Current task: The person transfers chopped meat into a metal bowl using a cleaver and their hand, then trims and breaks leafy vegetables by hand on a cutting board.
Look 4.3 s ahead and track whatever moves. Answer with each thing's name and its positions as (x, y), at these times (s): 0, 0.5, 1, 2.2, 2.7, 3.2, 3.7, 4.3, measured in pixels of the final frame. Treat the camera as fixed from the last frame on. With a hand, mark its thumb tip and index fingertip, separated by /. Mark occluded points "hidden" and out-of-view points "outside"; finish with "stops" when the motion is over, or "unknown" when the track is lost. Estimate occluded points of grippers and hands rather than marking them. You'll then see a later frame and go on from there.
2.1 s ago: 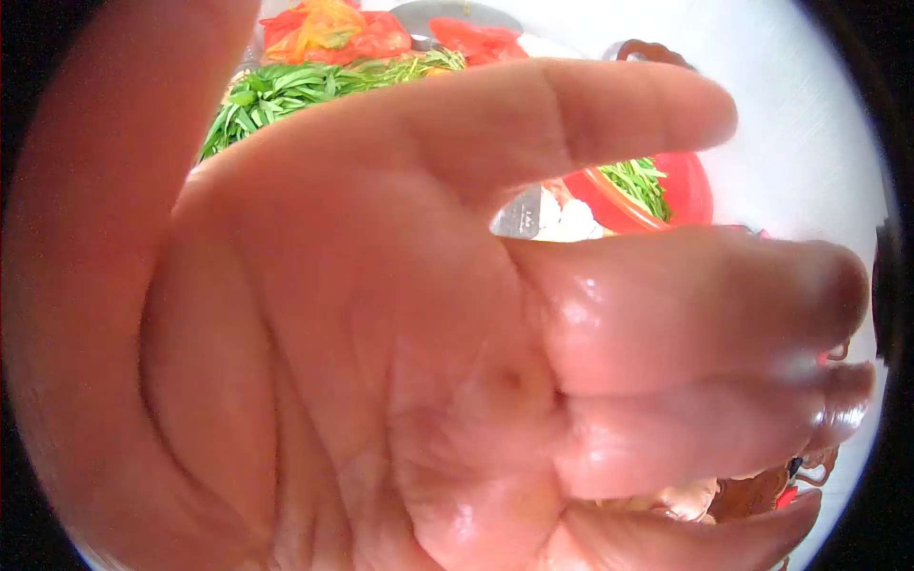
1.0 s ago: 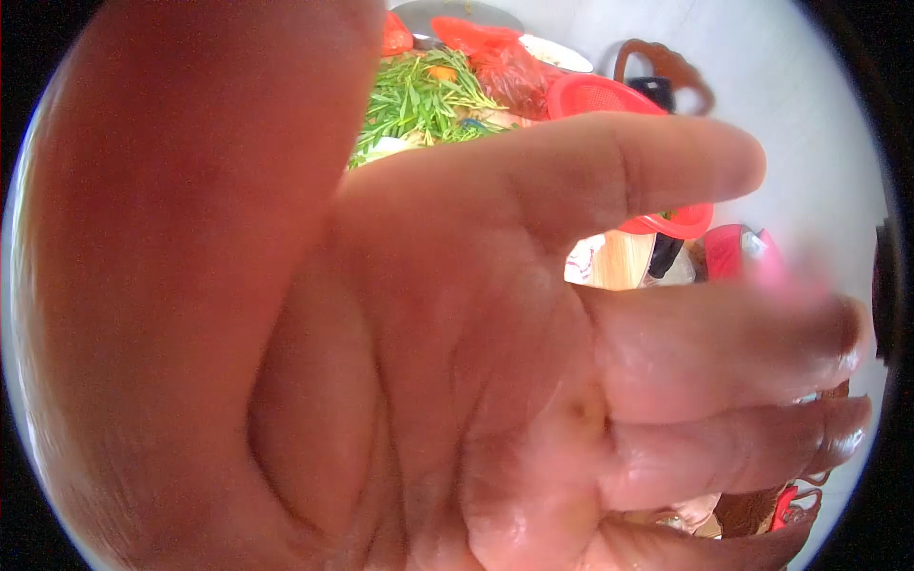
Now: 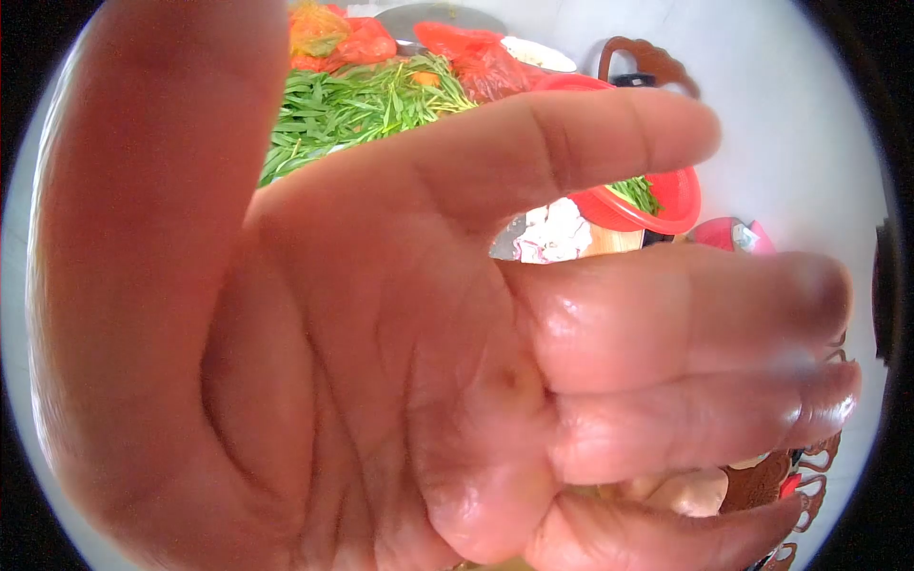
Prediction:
glass mug of tea: hidden hidden (637, 399) (624, 268) (635, 248) (611, 264) stops
water spinach stalk: hidden hidden hidden hidden hidden (444, 150) (414, 197) (357, 302)
right hand: (654, 555)/(655, 518) (648, 544)/(649, 519) (697, 385)/(673, 377) (666, 277)/(648, 275) (605, 253)/(611, 242) (449, 136)/(449, 134) (407, 152)/(401, 162) (379, 298)/(374, 291)

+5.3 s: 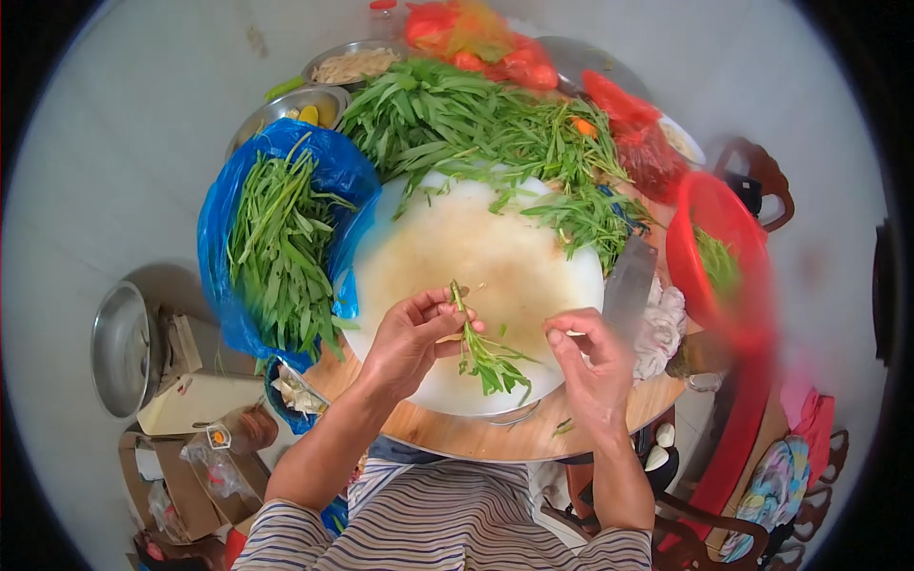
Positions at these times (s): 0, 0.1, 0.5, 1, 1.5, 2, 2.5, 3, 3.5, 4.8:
water spinach stalk: (483, 350) (485, 352) (486, 342) (503, 341) (493, 334) (425, 297) (419, 297) (412, 303) (387, 312) (380, 313)
bunch of water spinach: (586, 221) (586, 221) (586, 221) (586, 221) (586, 221) (586, 221) (583, 218) (517, 241) (488, 272) (488, 272)
small water spinach sprig: hidden hidden hidden hidden hidden (641, 204) (641, 204) (641, 204) (641, 204) (633, 162)
left hand: (462, 313)/(466, 294) (462, 315)/(467, 294) (477, 327)/(476, 302) (493, 344)/(488, 319) (473, 332)/(476, 317) (418, 305)/(401, 283) (409, 300)/(396, 281) (400, 298)/(388, 282) (371, 294)/(368, 280) (356, 294)/(358, 282)
right hand: (550, 334)/(548, 323) (538, 347)/(537, 339) (508, 362)/(507, 352) (516, 354)/(514, 349) (498, 338)/(498, 331) (576, 218)/(605, 194) (589, 219)/(595, 213) (532, 243)/(536, 212) (601, 220)/(611, 221) (638, 167)/(643, 169)

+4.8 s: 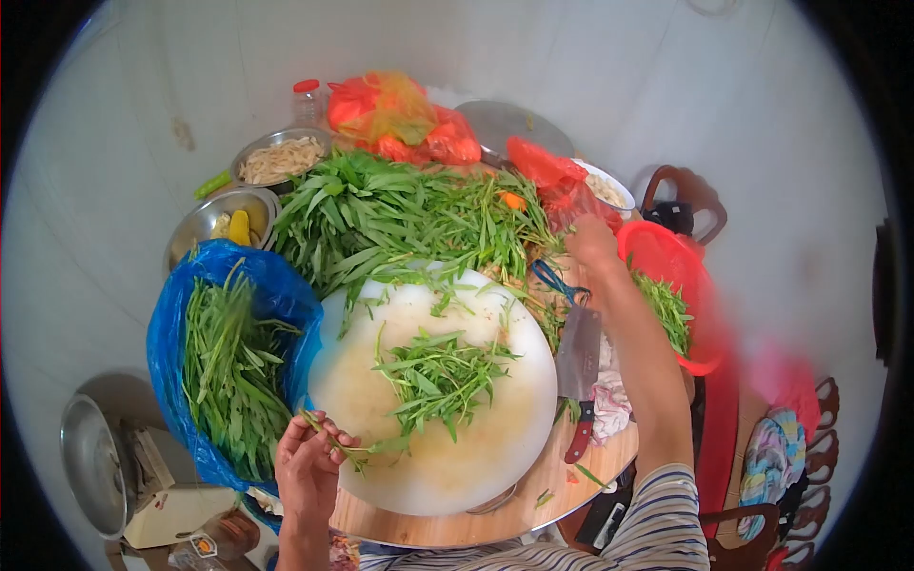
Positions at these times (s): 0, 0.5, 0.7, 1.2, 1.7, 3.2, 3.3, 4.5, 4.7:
water spinach stalk: (347, 447) (368, 497) (405, 495) (394, 451) (417, 473) hidden hidden hidden hidden
small water spinach sprig: (566, 236) (505, 321) (470, 402) hidden hidden hidden hidden hidden hidden
left hand: (320, 432)/(319, 419) (355, 461)/(359, 445) (413, 457)/(426, 439) (403, 447)/(385, 417) (430, 472)/(412, 437) (464, 463)/(452, 445) (465, 462)/(449, 441) (467, 464)/(441, 445) (461, 466)/(443, 451)
right hand: (571, 237)/(576, 237) (517, 311)/(542, 315) (495, 381)/(507, 383) (527, 417)/(527, 403) (462, 477)/(458, 469) (502, 484)/(463, 498) (506, 483)/(467, 494) (482, 476)/(475, 476) (478, 477)/(473, 481)

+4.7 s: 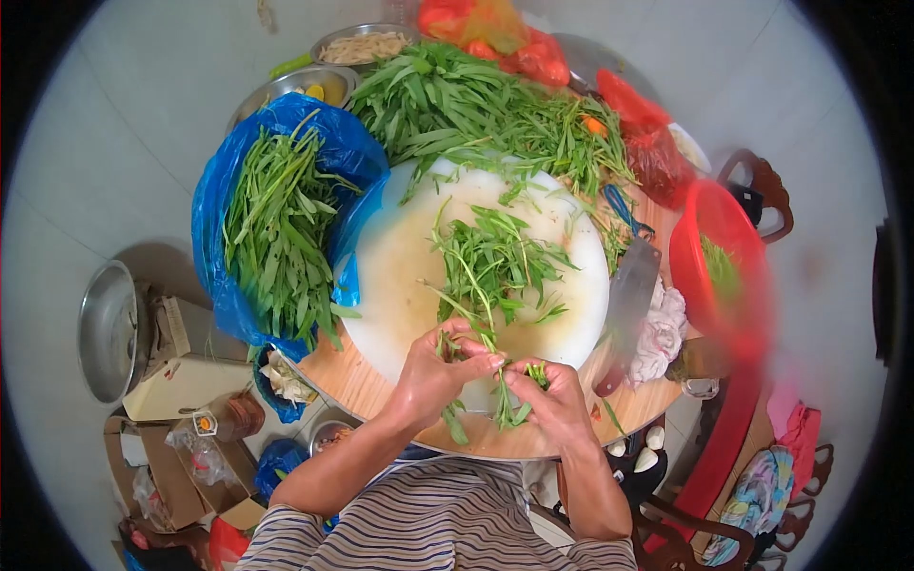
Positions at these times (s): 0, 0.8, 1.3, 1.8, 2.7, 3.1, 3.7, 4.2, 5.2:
bunch of water spinach: (493, 268) (489, 264) (489, 264) (489, 264) (489, 264) (492, 268) (491, 274) (506, 273) (485, 339)
left hand: (496, 354)/(481, 334) (443, 366)/(453, 352) (431, 343)/(438, 333) (431, 354)/(437, 339) (406, 317)/(416, 315) (408, 289)/(413, 290) (422, 299)/(433, 289) (400, 298)/(419, 304) (463, 304)/(464, 300)
right hand: (509, 374)/(502, 378) (467, 330)/(468, 332) (522, 322)/(519, 309) (510, 332)/(497, 314) (532, 275)/(543, 278) (610, 293)/(608, 280) (533, 279)/(537, 267) (560, 257)/(560, 253) (540, 329)/(541, 320)

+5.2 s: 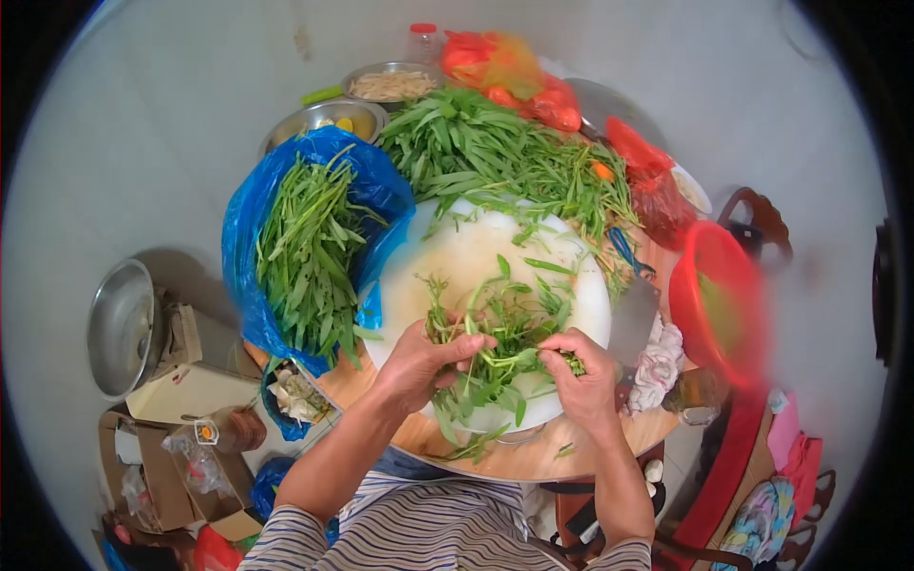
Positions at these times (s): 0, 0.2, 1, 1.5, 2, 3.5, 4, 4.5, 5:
bunch of water spinach: (497, 357) (483, 348) (479, 362) (492, 359) (406, 351) (413, 360) (470, 356) (481, 356) (454, 345)
left hand: (477, 328)/(478, 326) (431, 298)/(434, 292) (455, 313)/(458, 312) (483, 313)/(477, 303) (389, 298)/(408, 298) (415, 329)/(425, 323) (488, 327)/(485, 316) (489, 354)/(488, 342) (432, 319)/(435, 318)
right hand: (544, 354)/(546, 345) (559, 355)/(562, 345) (528, 361)/(504, 330) (532, 341)/(527, 334) (491, 455)/(482, 441) (489, 365)/(494, 363) (508, 368)/(506, 372) (517, 346)/(504, 349) (482, 382)/(488, 362)

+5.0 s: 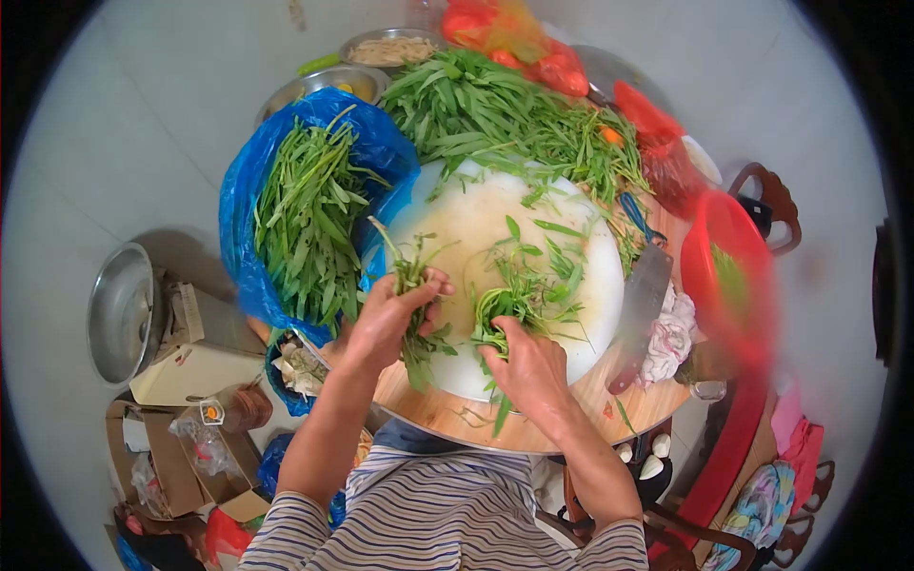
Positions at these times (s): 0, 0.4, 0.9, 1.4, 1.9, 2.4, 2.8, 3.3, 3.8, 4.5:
bunch of water spinach: (464, 307) (482, 313) (466, 293) (476, 304) (486, 307) (485, 309) (487, 314) (480, 298) (472, 314) (382, 295)
left hand: (439, 281)/(442, 281) (498, 303)/(481, 283) (481, 282)/(469, 277) (499, 298)/(487, 290) (512, 302)/(497, 289) (500, 291)/(492, 281) (508, 299)/(499, 281) (494, 292)/(484, 272) (491, 303)/(480, 285) (376, 256)/(387, 240)
right hand: (493, 349)/(498, 327) (529, 371)/(510, 338) (584, 325)/(591, 304) (531, 365)/(520, 337) (541, 314)/(535, 316) (589, 328)/(588, 318) (535, 339)/(534, 324) (591, 337)/(589, 332) (517, 362)/(523, 341) (639, 314)/(629, 323)

